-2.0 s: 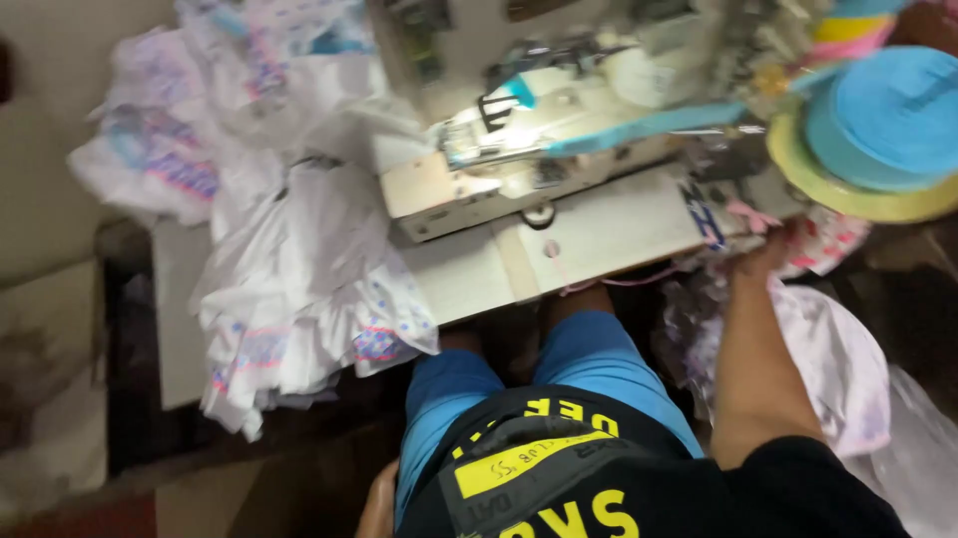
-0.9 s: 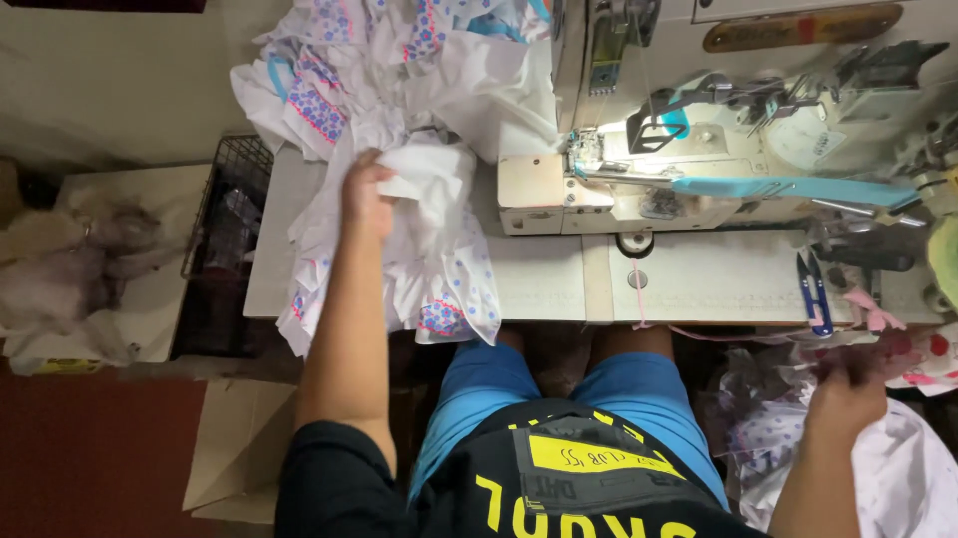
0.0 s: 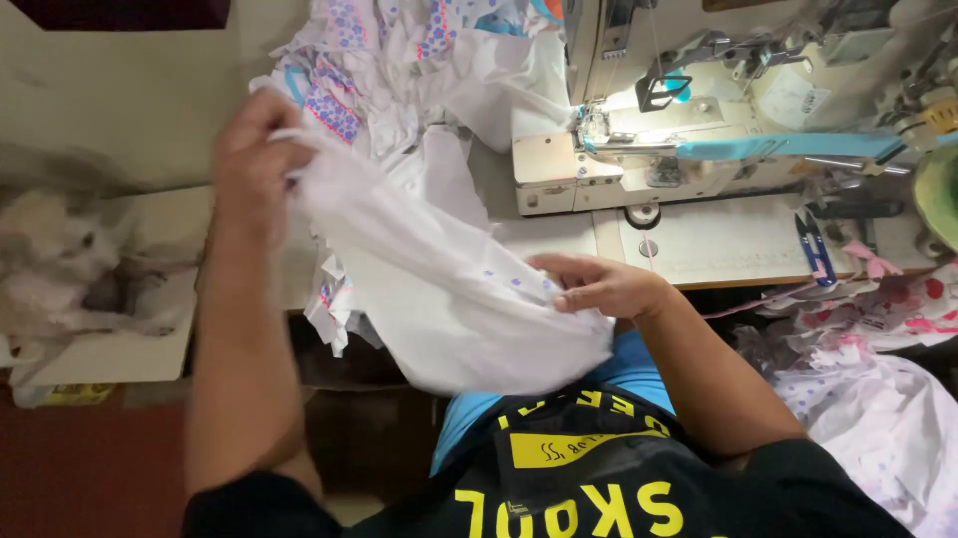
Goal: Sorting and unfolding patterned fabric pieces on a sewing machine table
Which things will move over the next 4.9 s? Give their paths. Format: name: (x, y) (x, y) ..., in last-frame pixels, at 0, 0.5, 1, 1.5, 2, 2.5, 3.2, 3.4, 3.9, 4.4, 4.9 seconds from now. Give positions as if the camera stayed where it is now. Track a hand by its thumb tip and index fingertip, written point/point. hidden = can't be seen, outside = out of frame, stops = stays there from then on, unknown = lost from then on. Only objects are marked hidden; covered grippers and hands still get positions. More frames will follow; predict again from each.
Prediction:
white dotted garment piece: (464, 291) (547, 242) (542, 251) (574, 251) (539, 206) (554, 176) (572, 219) (568, 205) (542, 210) (553, 193) (538, 150)
left hand: (312, 154)/(299, 136) (550, 127)/(554, 102) (551, 172)/(569, 159) (589, 177)/(589, 145) (496, 211)/(492, 193) (542, 177)/(537, 176) (565, 268)/(579, 233) (564, 266)/(568, 251) (529, 186)/(541, 172) (555, 172)/(552, 155) (540, 150)/(554, 129)
right hand: (544, 295)/(530, 261) (584, 250)/(578, 247) (581, 262)/(583, 266) (625, 256)/(622, 266) (608, 244)/(605, 253) (587, 206)/(589, 208) (712, 221)/(704, 206) (595, 216)/(593, 218) (599, 206)/(594, 217) (600, 228)/(598, 230) (595, 202)/(600, 174)

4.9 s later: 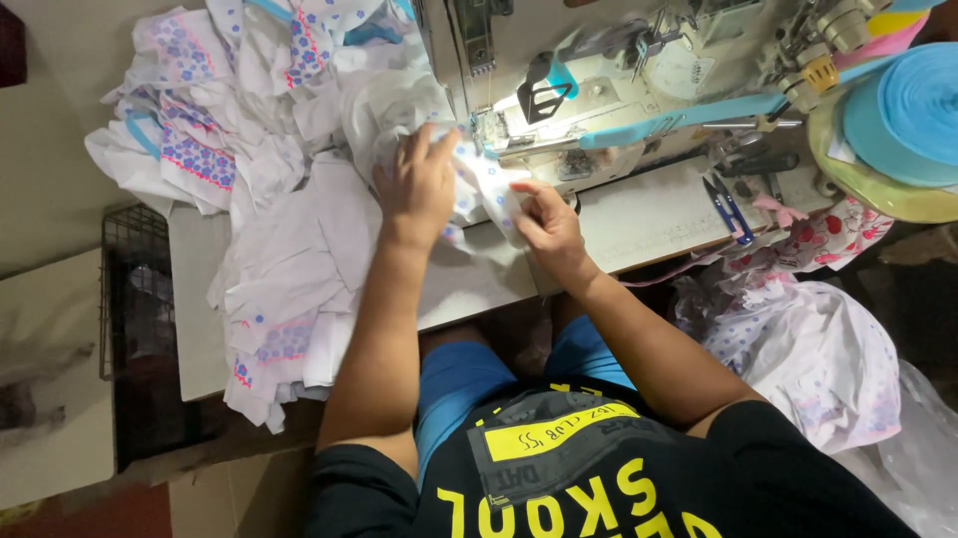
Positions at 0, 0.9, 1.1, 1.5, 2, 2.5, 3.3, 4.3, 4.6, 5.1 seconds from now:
white dotted garment piece: (442, 164) (409, 170) (411, 187) (408, 207) (468, 296) (345, 261) (452, 253) (470, 231) (464, 213) (453, 200)
left hand: (444, 165)/(454, 139) (393, 250)/(416, 235) (446, 210)/(446, 173) (439, 209)/(438, 166) (495, 385)/(493, 370) (340, 321)/(352, 310) (496, 190)/(485, 154) (449, 145)/(451, 115) (481, 225)/(479, 197) (457, 293)/(468, 278)
right hand: (512, 215)/(510, 185) (497, 230)/(478, 221) (424, 256)/(412, 255) (398, 295)/(386, 301) (557, 276)/(594, 283) (438, 319)/(434, 281) (552, 248)/(549, 249) (538, 275)/(535, 281) (538, 266)/(529, 239) (540, 250)/(529, 228)

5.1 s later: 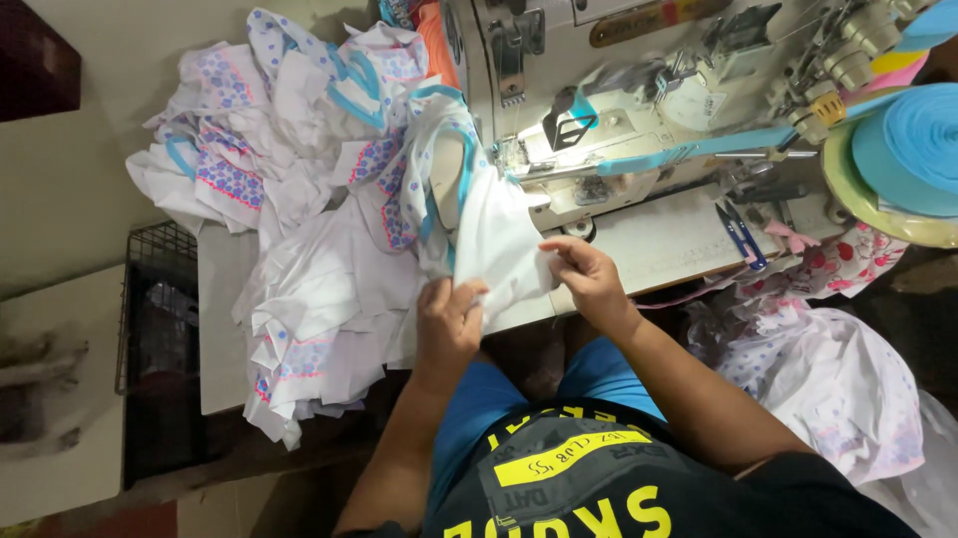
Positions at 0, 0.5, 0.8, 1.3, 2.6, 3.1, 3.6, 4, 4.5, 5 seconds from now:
white dotted garment piece: (472, 217) (431, 138) (400, 165) (390, 98) stops
white dotted garment piece: (329, 291) (329, 291) (329, 291) (311, 286) (366, 305) (373, 307) (375, 311) (443, 312) (465, 303) (490, 268)
left hand: (472, 306)/(483, 292) (434, 163)/(438, 154) (430, 239)/(423, 240) (407, 285)/(408, 267) (371, 292)/(380, 262) (374, 299)/(379, 297) (422, 288)/(426, 289) (443, 191)/(446, 192) (498, 233)/(494, 200) (502, 221)/(494, 204)
right hand: (553, 266)/(542, 245) (520, 211)/(515, 196) (561, 268)/(548, 249) (543, 286)/(530, 270) (513, 354)/(506, 346) (513, 370)/(520, 368) (495, 372)/(507, 365) (505, 317)/(509, 311) (542, 303)/(542, 308) (549, 274)/(547, 281)

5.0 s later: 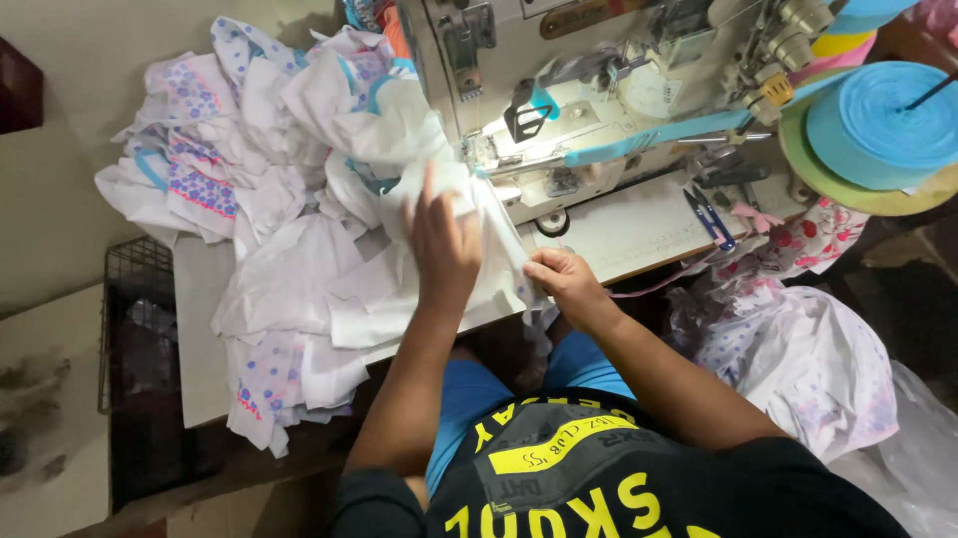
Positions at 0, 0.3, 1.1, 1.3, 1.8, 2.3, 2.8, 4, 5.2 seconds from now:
white dotted garment piece: (457, 262) (448, 206) (464, 233) (475, 258) (478, 244) (455, 232) (430, 181) (370, 124) (401, 280)
left hand: (473, 217)/(464, 201) (405, 255)/(400, 244) (444, 305)/(459, 305) (436, 301)/(454, 299) (473, 330)/(481, 329) (441, 303)/(455, 286) (426, 167)/(430, 159) (370, 171)/(374, 162) (440, 342)/(440, 334)
right hand: (524, 267)/(522, 274) (524, 268)/(523, 276) (549, 291)/(531, 291) (621, 261)/(623, 267) (610, 255)/(610, 249) (505, 245)/(506, 260) (500, 232)/(500, 242) (503, 240)/(493, 212) (440, 325)/(439, 298)

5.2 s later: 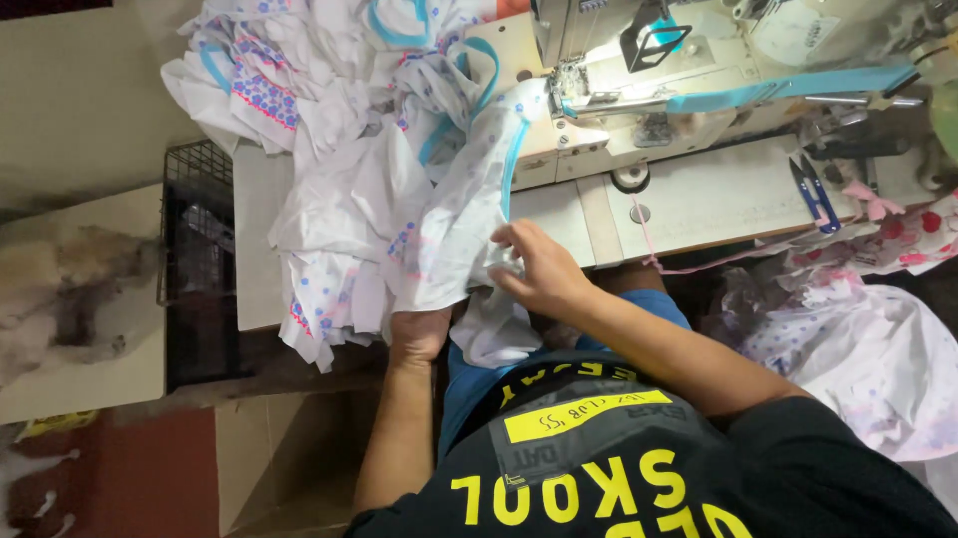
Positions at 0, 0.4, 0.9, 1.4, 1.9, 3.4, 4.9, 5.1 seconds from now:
white dotted garment piece: (457, 217) (513, 207) (555, 190) (550, 160) (546, 169) (488, 109) (471, 104) (471, 104)
white dotted garment piece: hidden hidden hidden hidden (341, 221) (341, 221) (337, 237) (332, 271)
left hand: (488, 286)/(486, 278) (524, 144)/(542, 120) (566, 134)/(563, 104) (546, 200)/(556, 151) (502, 66)/(509, 42) (459, 107)/(469, 79) (291, 205)/(276, 194) (197, 264)/(183, 241)
right hand: (492, 269)/(495, 240) (539, 204)/(535, 204) (616, 204)/(614, 211) (609, 204)/(609, 214) (582, 209)/(585, 221) (561, 175)/(553, 159) (347, 219)/(355, 142) (353, 172)/(349, 136)

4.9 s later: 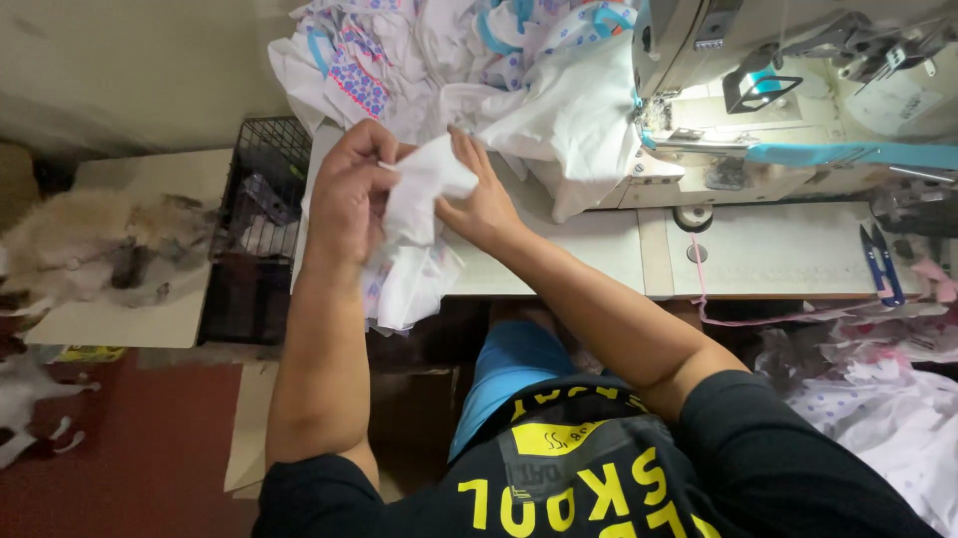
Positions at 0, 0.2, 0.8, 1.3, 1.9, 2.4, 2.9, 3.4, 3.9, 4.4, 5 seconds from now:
white dotted garment piece: (419, 217) (414, 246) (467, 250) (463, 250) (526, 287) (486, 292) (439, 199) (503, 233) (591, 241) (603, 247) (611, 221)
left hand: (393, 177)/(382, 165) (326, 210)/(316, 187) (449, 233)/(451, 192) (466, 198)/(474, 187) (409, 175)/(412, 165) (447, 169)/(464, 165) (300, 59)/(309, 59) (479, 97)/(491, 94) (631, 132)/(627, 120) (627, 168)/(648, 148) (628, 130)/(632, 100)
right hand: (429, 202)/(451, 132) (443, 159)/(448, 125) (534, 299)/(542, 297) (537, 249)/(535, 222) (564, 256)/(546, 249) (528, 290)/(539, 284) (618, 244)/(607, 223) (590, 305)/(579, 292) (639, 276)/(636, 269) (647, 266)/(640, 264) (658, 225)/(652, 233)

